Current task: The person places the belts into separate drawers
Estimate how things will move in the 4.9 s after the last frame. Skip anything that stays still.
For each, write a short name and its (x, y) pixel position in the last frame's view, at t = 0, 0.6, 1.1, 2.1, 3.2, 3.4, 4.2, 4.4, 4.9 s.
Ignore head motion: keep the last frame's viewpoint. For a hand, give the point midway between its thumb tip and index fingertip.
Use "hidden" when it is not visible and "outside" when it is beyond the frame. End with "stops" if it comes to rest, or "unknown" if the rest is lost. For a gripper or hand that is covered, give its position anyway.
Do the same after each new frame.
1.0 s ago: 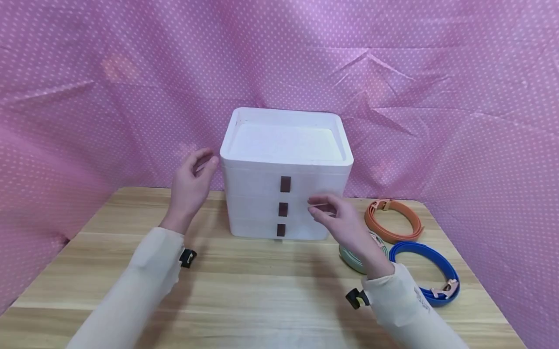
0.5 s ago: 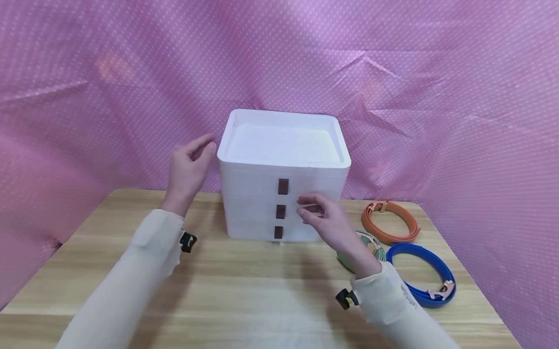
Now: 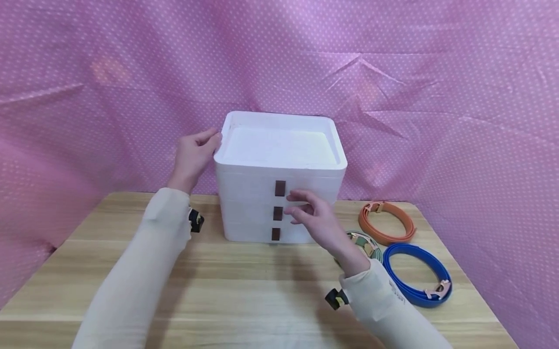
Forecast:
right hand: (285, 201) (284, 197) (283, 193) (278, 189) (278, 196) (278, 197) (280, 205) stops

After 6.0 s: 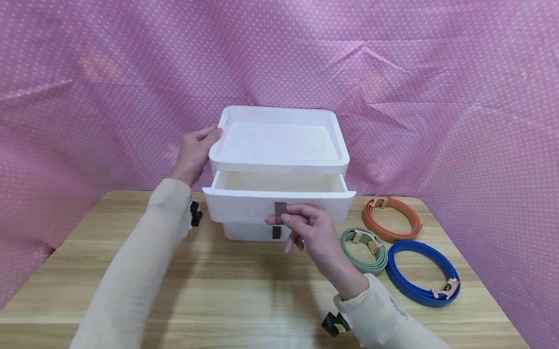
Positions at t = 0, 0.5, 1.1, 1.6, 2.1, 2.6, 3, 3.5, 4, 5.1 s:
white plastic drawer with brown pull tab: (279, 196) (280, 198) (279, 200) (280, 202) (279, 206) (279, 206) (279, 208) (278, 209) stops
right hand: (275, 215) (276, 220) (275, 224) (276, 228) (276, 231) (275, 234) (279, 237) (275, 242) (274, 244) (274, 246)

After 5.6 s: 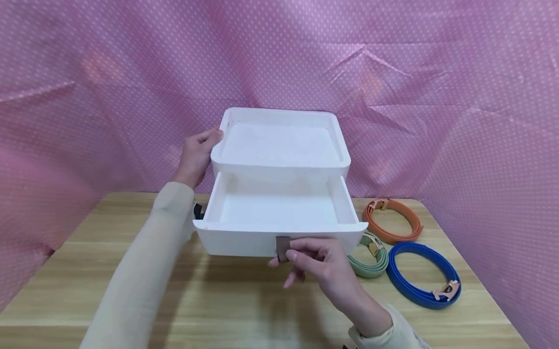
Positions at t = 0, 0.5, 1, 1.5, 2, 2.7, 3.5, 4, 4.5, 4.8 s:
coiled green belt: (368, 255) (368, 255) (368, 255) (368, 255) (361, 254) (359, 253) (359, 255) (361, 252) (364, 250) (367, 243)
right hand: (278, 254) (277, 259) (290, 274) (336, 278) (346, 260) (345, 259) (346, 264) (349, 248) (360, 249) (364, 243)

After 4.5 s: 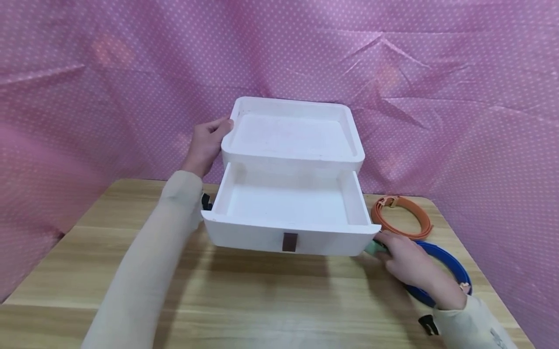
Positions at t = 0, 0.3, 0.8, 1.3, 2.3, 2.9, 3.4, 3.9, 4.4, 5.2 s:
coiled green belt: (372, 245) (377, 238) (381, 222) (388, 209) (380, 156) (320, 182) (299, 195) (292, 190) (297, 183) (297, 183)
right hand: (367, 245) (372, 239) (381, 230) (391, 214) (389, 173) (327, 198) (304, 204) (296, 205) (296, 197) (281, 254)

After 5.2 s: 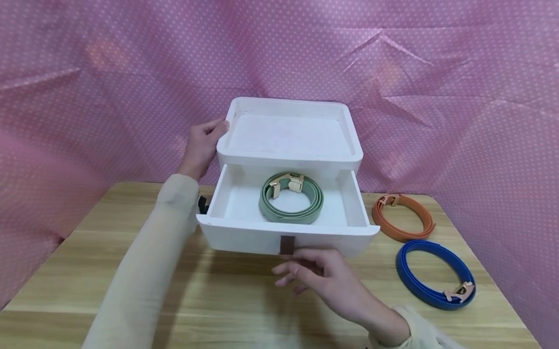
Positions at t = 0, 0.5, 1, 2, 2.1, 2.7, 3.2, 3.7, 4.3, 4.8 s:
white plastic drawer with brown pull tab: (287, 226) (285, 230) (287, 232) (291, 221) (291, 220) (290, 220) (290, 217) stops
right hand: (279, 264) (278, 265) (272, 256) (276, 243) (276, 242) (275, 239) (275, 237) (275, 235) stops

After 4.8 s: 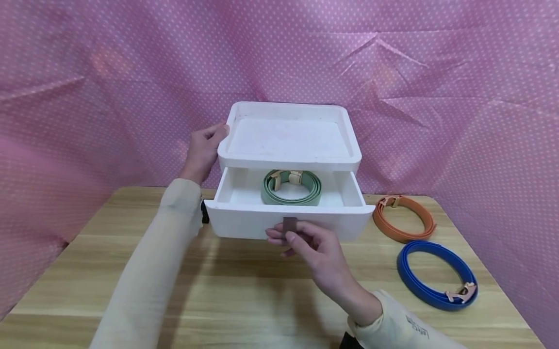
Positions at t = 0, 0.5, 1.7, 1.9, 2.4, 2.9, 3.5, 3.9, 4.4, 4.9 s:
white plastic drawer with brown pull tab: (289, 210) (290, 208) (289, 204) (289, 204) (288, 203) (288, 198) stops
right hand: (276, 230) (277, 225) (277, 221) (278, 221) (277, 221) (276, 215) (276, 213) (275, 210) unknown

